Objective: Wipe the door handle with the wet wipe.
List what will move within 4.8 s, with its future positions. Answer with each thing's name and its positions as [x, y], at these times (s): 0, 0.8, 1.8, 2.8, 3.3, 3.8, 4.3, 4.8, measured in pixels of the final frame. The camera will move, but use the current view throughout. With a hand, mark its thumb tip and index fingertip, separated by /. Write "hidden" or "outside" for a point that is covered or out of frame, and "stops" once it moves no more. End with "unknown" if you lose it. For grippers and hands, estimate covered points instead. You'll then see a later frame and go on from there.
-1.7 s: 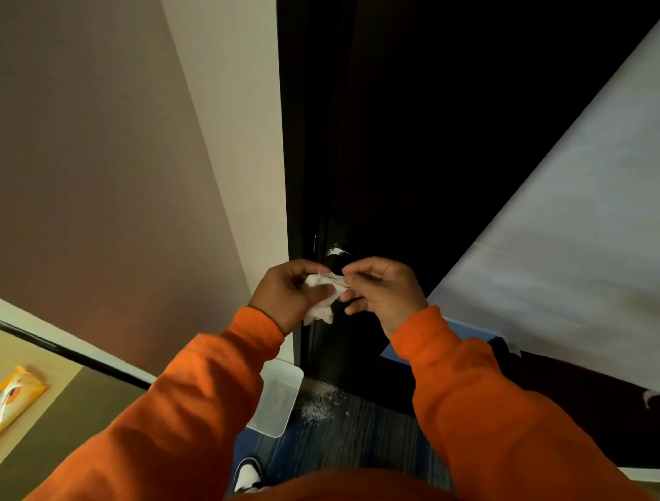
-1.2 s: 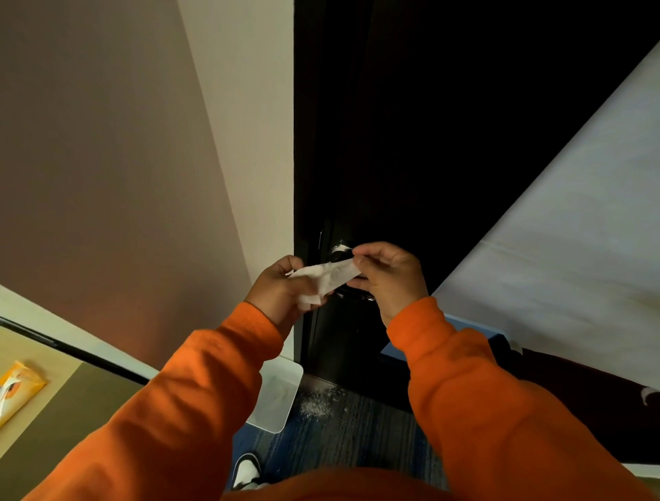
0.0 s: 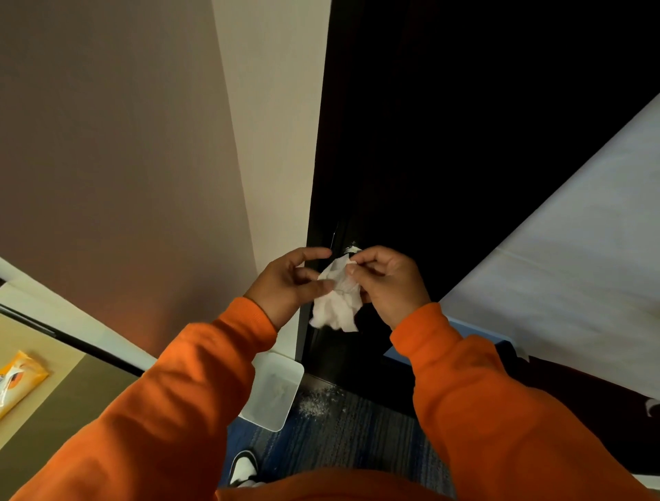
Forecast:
white wet wipe: [337, 297] [338, 260] [347, 246] [353, 245] [365, 246] [348, 247] [362, 246] [366, 251]
left hand: [328, 285]/[331, 262] [346, 262]/[339, 254] [360, 274]/[348, 251] [355, 264]/[360, 252] [374, 271]/[377, 258] [350, 253]/[350, 245] [369, 271]/[369, 255] [378, 280]/[377, 270]
right hand: [349, 268]/[349, 264] [405, 270]/[398, 263] [417, 276]/[409, 268] [420, 276]/[412, 267] [418, 273]/[410, 265] [415, 271]/[406, 263] [407, 268]/[398, 262] [408, 270]/[399, 263]

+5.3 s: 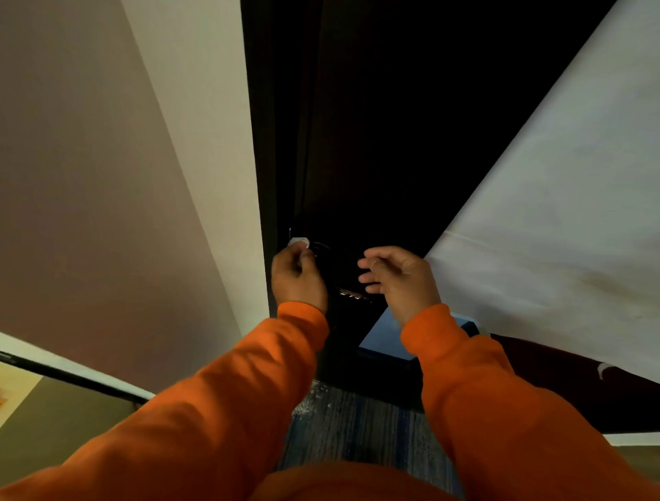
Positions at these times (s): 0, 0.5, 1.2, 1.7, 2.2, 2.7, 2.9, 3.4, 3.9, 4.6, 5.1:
white wet wipe: [299, 244] [320, 250] [325, 289] [339, 282] [322, 264] [323, 265] [323, 265] [325, 269] [323, 266] [306, 265] [314, 273]
left hand: [306, 253]/[305, 244] [364, 279]/[353, 269] [320, 278]/[322, 266] [312, 280]/[304, 271] [314, 279]/[304, 270] [314, 279]/[304, 270] [314, 279]/[304, 270] [314, 279]/[304, 271] [314, 279]/[304, 271] [310, 286]/[307, 273] [308, 290]/[306, 271]
right hand: [375, 261]/[366, 254] [387, 265]/[377, 258] [338, 275]/[334, 272] [353, 261]/[352, 260] [330, 257]/[333, 247] [332, 249]/[332, 250] [331, 251]/[329, 248] [334, 261]/[334, 254] [329, 262]/[329, 247] [314, 259]/[310, 244] [319, 269]/[320, 269]

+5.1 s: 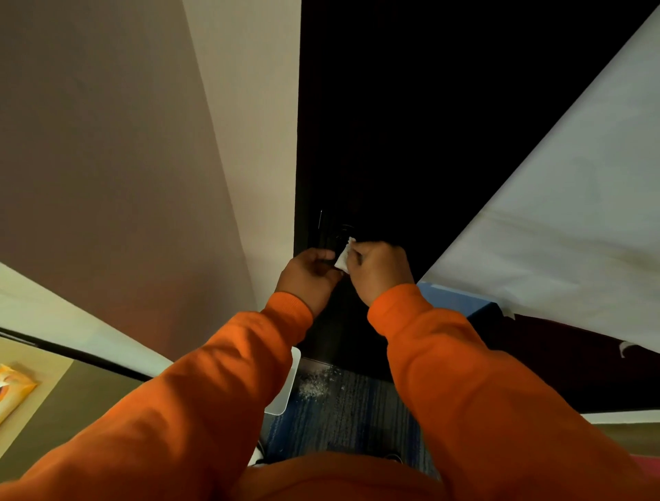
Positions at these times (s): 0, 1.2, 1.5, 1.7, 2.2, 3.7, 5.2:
white wet wipe: [344, 255] [332, 253] [332, 257] [336, 257] [400, 267] [311, 270] [418, 279]
left hand: [340, 271]/[336, 254] [320, 277]/[328, 258] [296, 285]/[305, 266] [293, 286]/[301, 274] [322, 276]/[328, 266] [310, 270]/[319, 271] [417, 311]/[422, 310]
right hand: [350, 251]/[349, 251] [327, 255]/[330, 238] [323, 264]/[325, 253] [330, 265]/[329, 244] [404, 267]/[392, 260] [324, 295]/[317, 279] [433, 295]/[419, 290]

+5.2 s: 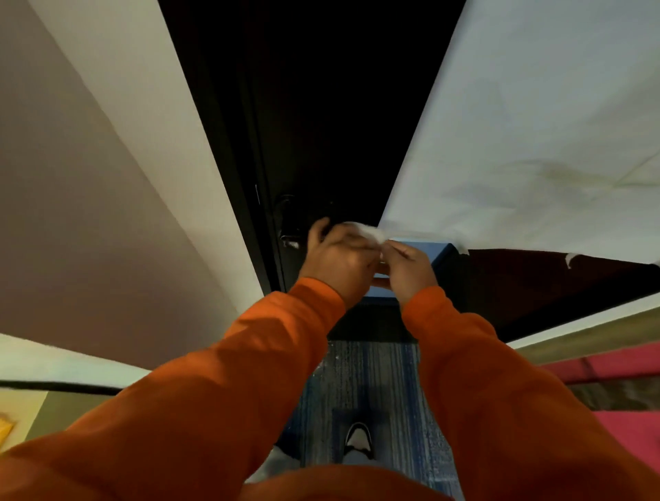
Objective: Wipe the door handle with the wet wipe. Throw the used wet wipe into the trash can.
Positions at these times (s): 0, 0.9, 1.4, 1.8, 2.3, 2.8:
white wet wipe: [366, 233] [261, 367] [145, 452] [194, 416] [255, 399] [257, 366]
left hand: [371, 264]/[375, 262] [240, 360]/[246, 353] [117, 457]/[114, 456] [165, 424]/[171, 415] [241, 408]/[247, 401] [249, 366]/[249, 357]
right hand: [384, 246]/[370, 244] [259, 359]/[261, 347] [154, 435]/[146, 427] [206, 404]/[202, 393] [266, 388]/[258, 387] [269, 363]/[265, 359]

